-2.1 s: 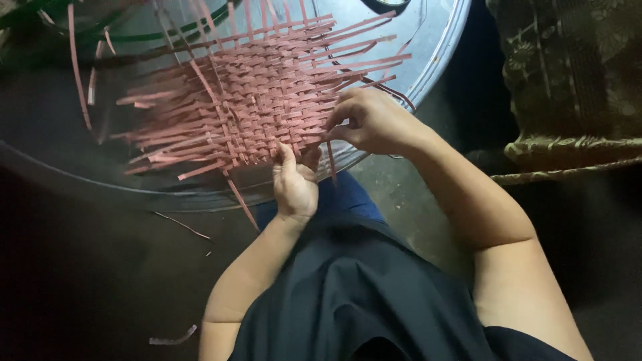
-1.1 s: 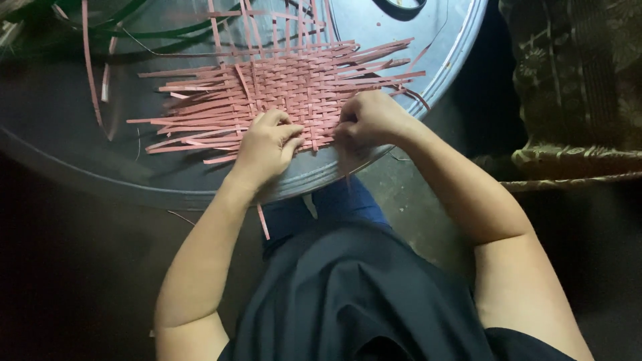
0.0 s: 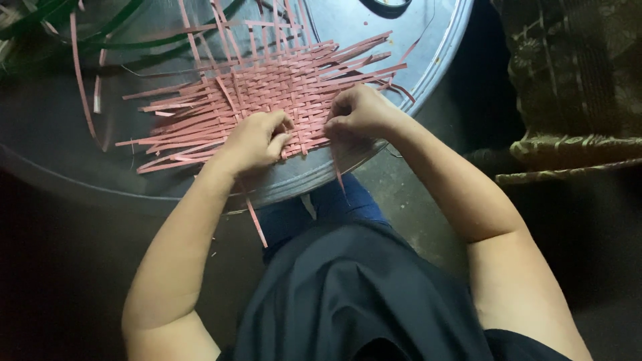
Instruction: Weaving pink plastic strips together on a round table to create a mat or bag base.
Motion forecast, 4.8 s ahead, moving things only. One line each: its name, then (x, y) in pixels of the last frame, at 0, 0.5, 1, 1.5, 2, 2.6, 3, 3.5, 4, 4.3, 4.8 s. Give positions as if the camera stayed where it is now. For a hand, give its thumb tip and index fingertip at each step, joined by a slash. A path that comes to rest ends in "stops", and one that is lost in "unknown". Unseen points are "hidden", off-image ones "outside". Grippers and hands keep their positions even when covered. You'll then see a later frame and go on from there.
left hand: (289, 139)/(289, 130) (280, 145)/(280, 140) (281, 142)/(281, 145) (292, 147)/(283, 143) (288, 141)/(279, 142) (283, 140)/(275, 142) (281, 141)/(274, 143) (281, 141)/(275, 143) (282, 134)/(277, 139) (291, 176)/(292, 163) (284, 145)/(287, 166)
right hand: (327, 127)/(329, 124) (326, 125)/(330, 121) (327, 125)/(330, 121) (326, 128)/(330, 123) (325, 127)/(329, 122) (326, 129)/(335, 122) (327, 132)/(336, 124) (324, 121)/(327, 120) (285, 141)/(281, 142) (280, 131)/(279, 134) (302, 143)/(305, 146)

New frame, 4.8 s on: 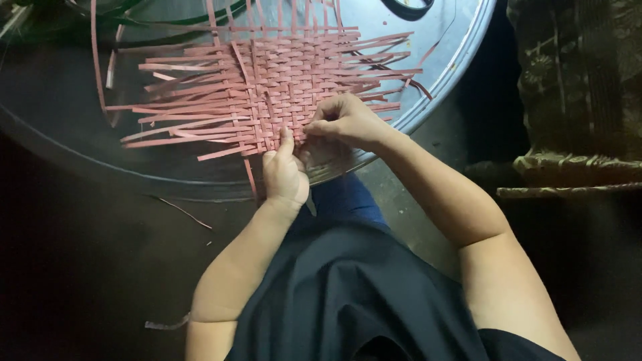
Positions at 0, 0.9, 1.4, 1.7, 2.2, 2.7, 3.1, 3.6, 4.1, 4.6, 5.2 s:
pink woven plastic strip mat: (283, 92) (281, 91) (280, 90) (274, 92) (278, 94) (273, 95) (272, 98) (253, 112) (261, 104) (271, 48) (278, 54)
left hand: (285, 128)/(284, 151) (286, 124)/(299, 137) (289, 120)/(306, 134) (281, 138)/(297, 153) (282, 139)/(294, 168) (279, 130)/(290, 140) (278, 138)/(296, 164) (253, 165)/(254, 160) (253, 144)/(252, 135) (264, 100)/(262, 89) (270, 108)/(267, 95)
right hand: (307, 127)/(310, 130) (305, 129)/(308, 132) (304, 128)/(306, 131) (301, 129)/(300, 129) (306, 133)/(306, 129) (299, 133)/(306, 129) (298, 137)/(305, 131) (337, 119)/(339, 125) (337, 118)/(327, 127) (343, 135)/(344, 128) (337, 102)/(331, 102)

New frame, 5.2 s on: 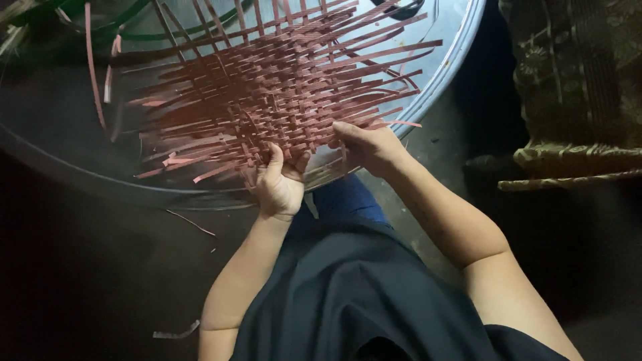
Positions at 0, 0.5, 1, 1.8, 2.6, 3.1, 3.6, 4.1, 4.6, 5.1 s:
pink woven plastic strip mat: (273, 95) (277, 95) (271, 100) (267, 101) (277, 100) (269, 99) (265, 103) (253, 104) (249, 106) (254, 109)
left hand: (274, 144)/(271, 132) (272, 141)/(269, 129) (277, 152)/(270, 140) (280, 132)/(295, 150) (278, 140)/(281, 164) (287, 142)/(297, 146) (286, 151)/(292, 142) (293, 163)/(286, 152) (294, 174)/(293, 159) (301, 173)/(294, 158)
right hand: (335, 128)/(331, 128) (329, 126)/(329, 132) (335, 131)/(341, 141) (305, 136)/(303, 131) (310, 139)/(313, 138) (301, 136)/(303, 141) (303, 139)/(297, 141) (294, 149)/(302, 148) (296, 148)/(294, 141) (300, 151)/(304, 146)

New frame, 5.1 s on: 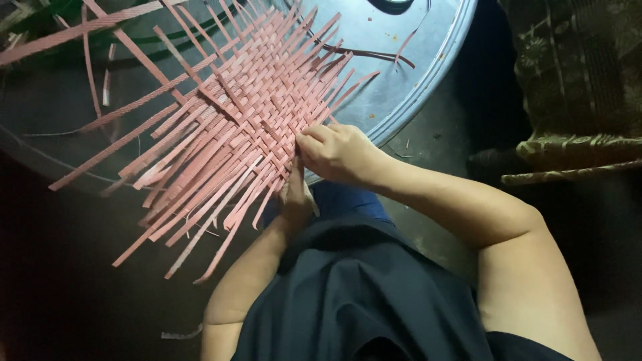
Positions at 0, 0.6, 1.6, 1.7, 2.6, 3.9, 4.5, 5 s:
pink woven plastic strip mat: (253, 108) (258, 97) (285, 99) (286, 99) (287, 103) (280, 115) stops
left hand: (301, 172)/(294, 157) (284, 164)/(277, 150) (282, 164)/(282, 154) (282, 164)/(282, 154) (291, 158)/(281, 151) (326, 155)/(330, 154) (341, 134)/(344, 128) (335, 136)/(344, 134)
right hand: (299, 150)/(303, 145) (298, 147)/(297, 144) (357, 123)/(353, 123) (357, 124)/(353, 123) (348, 131)/(348, 139) (486, 346)/(426, 335) (399, 121)/(398, 102) (385, 108)/(392, 105)

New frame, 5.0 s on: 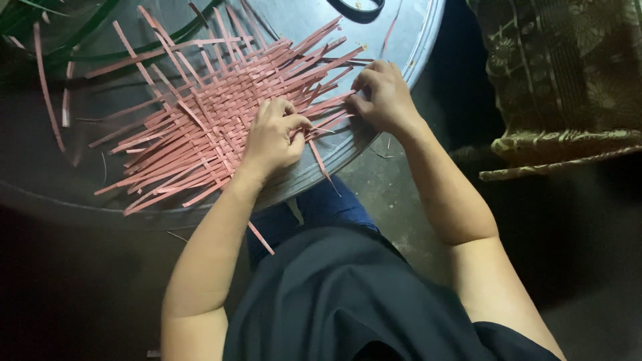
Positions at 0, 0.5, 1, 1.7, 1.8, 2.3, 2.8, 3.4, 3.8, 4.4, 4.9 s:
pink woven plastic strip mat: (234, 115) (235, 115) (234, 116) (236, 115) (236, 115) (234, 115) (235, 117) (237, 109) (216, 116) (214, 109) (214, 110)
left hand: (299, 132)/(308, 128) (296, 129)/(305, 125) (292, 125)/(301, 123) (300, 119)/(297, 118) (298, 119)/(299, 111) (273, 109)/(279, 97) (278, 159)/(298, 152) (273, 131)/(291, 142) (257, 137)/(278, 137) (248, 136)/(264, 133) (242, 138)/(249, 130)
right hand: (346, 95)/(354, 91) (342, 104)/(342, 84) (333, 87)/(347, 35) (286, 110)/(276, 84) (280, 114)/(276, 97) (294, 110)/(290, 108) (306, 99)/(304, 95) (292, 126)/(296, 126) (276, 130)/(284, 132) (266, 133)/(274, 130) (276, 130)/(281, 128)

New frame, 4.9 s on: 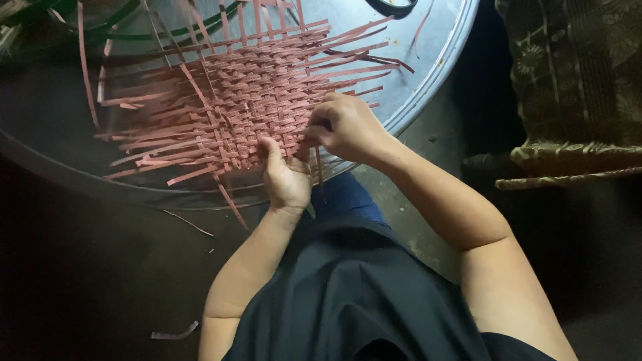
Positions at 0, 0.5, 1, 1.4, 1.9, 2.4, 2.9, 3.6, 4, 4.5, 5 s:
pink woven plastic strip mat: (251, 103) (253, 104) (262, 108) (251, 104) (252, 104) (255, 111) (269, 124) (258, 101) (260, 101) (278, 113) (261, 123)
left hand: (272, 134)/(280, 128) (269, 140)/(292, 135) (288, 149)/(292, 142) (285, 149)/(288, 145) (298, 139)/(305, 159) (304, 140)/(303, 141) (317, 173)/(319, 165) (301, 151)/(304, 144) (299, 156)/(297, 153) (286, 157)/(283, 158) (302, 171)/(295, 159)
right hand: (306, 131)/(311, 130) (299, 135)/(303, 133) (329, 127)/(328, 125) (318, 119)/(319, 120) (315, 120)/(317, 120) (284, 147)/(282, 144) (290, 144)/(287, 149) (336, 136)/(339, 133) (338, 152)/(343, 153) (350, 112)/(343, 99) (325, 116)/(321, 117)

